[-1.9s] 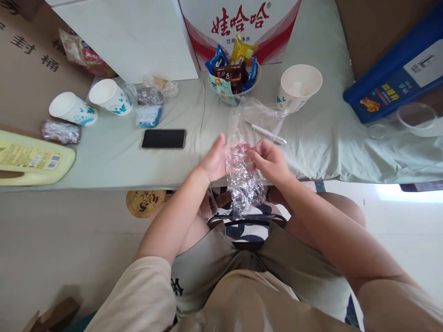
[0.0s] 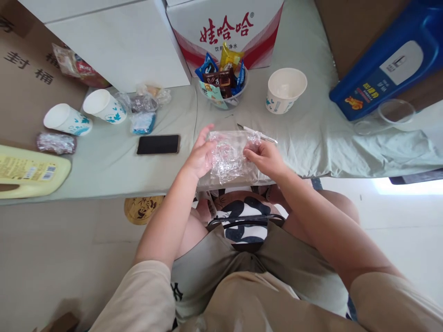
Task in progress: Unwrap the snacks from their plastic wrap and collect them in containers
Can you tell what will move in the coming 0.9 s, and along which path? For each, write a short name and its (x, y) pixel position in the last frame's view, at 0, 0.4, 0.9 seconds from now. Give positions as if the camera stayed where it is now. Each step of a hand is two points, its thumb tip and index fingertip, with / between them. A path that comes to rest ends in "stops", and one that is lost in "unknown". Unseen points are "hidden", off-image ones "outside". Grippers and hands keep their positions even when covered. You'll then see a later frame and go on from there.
clear plastic wrap sheet: (232, 155) (235, 151) (233, 146)
left hand: (224, 146)/(218, 132) (226, 152)/(226, 145) (223, 141)/(214, 144)
right hand: (243, 151)/(246, 155) (244, 149)/(241, 148) (244, 146)/(250, 146)

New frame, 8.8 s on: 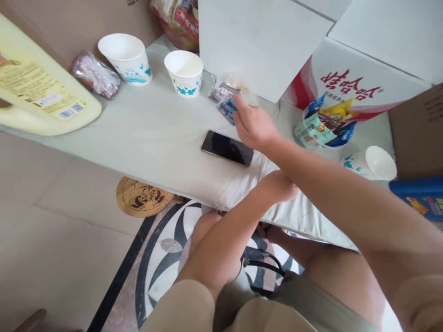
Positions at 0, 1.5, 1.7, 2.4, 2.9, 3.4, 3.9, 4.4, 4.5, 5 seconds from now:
clear plastic wrap sheet: (228, 107) (298, 157) (296, 158) (289, 150) (313, 175) (307, 172) (306, 176) (301, 176) (299, 174) (305, 183)
blue snack packets: (228, 109) (296, 155) (294, 157) (287, 150) (313, 175) (306, 174) (305, 177) (299, 174) (299, 174) (312, 176)
white utility knife: hidden (337, 181) (345, 176) (330, 172) (353, 177) (355, 167) stops
right hand: (236, 117)/(228, 103) (326, 185)/(325, 180) (332, 180)/(319, 178) (321, 175)/(315, 171) (332, 180)/(329, 170) (311, 179)/(307, 170) (313, 181)/(306, 174) (317, 178)/(311, 168) (315, 178)/(308, 171) (321, 180)/(314, 172)

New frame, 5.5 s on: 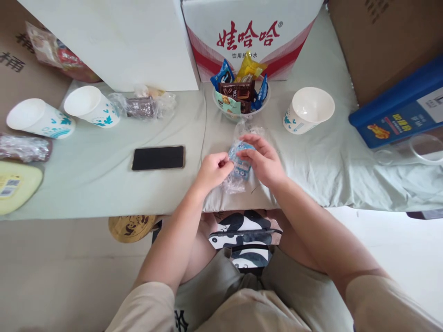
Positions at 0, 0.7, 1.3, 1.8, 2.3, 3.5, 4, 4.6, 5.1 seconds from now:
clear plastic wrap sheet: (237, 170) (228, 178) (219, 175) (166, 151) (166, 157) (171, 159) (174, 160) (170, 161) (192, 160)
blue snack packets: (241, 159) (235, 160) (235, 156) (231, 158) (236, 161) (264, 76) (258, 91) stops
left hand: (233, 164)/(223, 171) (222, 146)/(213, 165) (197, 146)/(195, 163) (105, 140)/(136, 165) (104, 136)/(132, 162) (133, 136)/(138, 156) (136, 132)/(144, 154) (133, 133)/(141, 157) (151, 134)/(152, 158)
right hand: (246, 152)/(244, 141) (235, 162)/(232, 149) (237, 155)/(235, 148) (234, 158)/(230, 150) (240, 163)/(242, 155) (268, 69)/(264, 65) (258, 87)/(271, 79) (274, 58)/(269, 43) (221, 199)/(217, 185)

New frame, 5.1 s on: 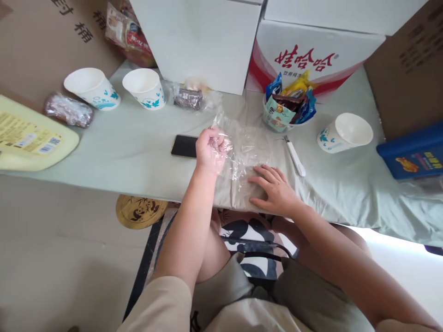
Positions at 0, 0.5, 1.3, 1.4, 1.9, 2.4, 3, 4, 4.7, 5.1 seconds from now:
clear plastic wrap sheet: (239, 152) (252, 158) (270, 177) (273, 175) (272, 172) (269, 168) (276, 173) (274, 188) (274, 216) (288, 188)
left hand: (216, 120)/(209, 142) (226, 129)/(215, 141) (268, 163)/(260, 171) (274, 177)/(270, 180) (271, 224)/(281, 193) (235, 154)/(234, 158) (240, 160)/(237, 165) (243, 178)/(241, 177) (273, 202)/(261, 193) (273, 149)/(272, 161)
right hand: (251, 197)/(249, 183) (278, 184)/(283, 191) (292, 188)/(283, 188) (293, 186)/(284, 186) (312, 170)/(309, 175) (302, 174)/(300, 168) (324, 165)/(319, 169) (298, 181)/(308, 157) (274, 207)/(266, 197) (290, 186)/(287, 188)

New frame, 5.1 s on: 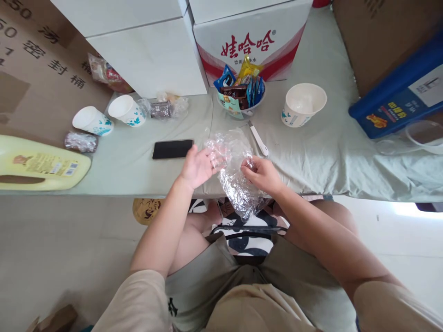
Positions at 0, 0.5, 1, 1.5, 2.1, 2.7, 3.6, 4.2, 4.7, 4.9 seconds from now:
clear plastic wrap sheet: (237, 171) (233, 168) (233, 169) (233, 168) (234, 167) (235, 172) (230, 167) (232, 167) (240, 160) (242, 158)
left hand: (204, 140)/(220, 150) (223, 168)/(226, 160) (222, 162)/(220, 158) (224, 155)/(219, 161) (218, 164)/(218, 164) (225, 163)/(218, 165) (225, 164)/(210, 153) (226, 159)/(220, 161) (231, 157)/(225, 157) (234, 159)/(231, 155)
right hand: (242, 169)/(242, 171) (241, 161)/(238, 161) (243, 159)/(244, 157) (242, 157)/(244, 158) (259, 150)/(247, 166) (245, 156)/(246, 168) (241, 165)/(245, 151) (241, 162)/(245, 164) (244, 160)/(248, 162) (246, 159)/(249, 159)

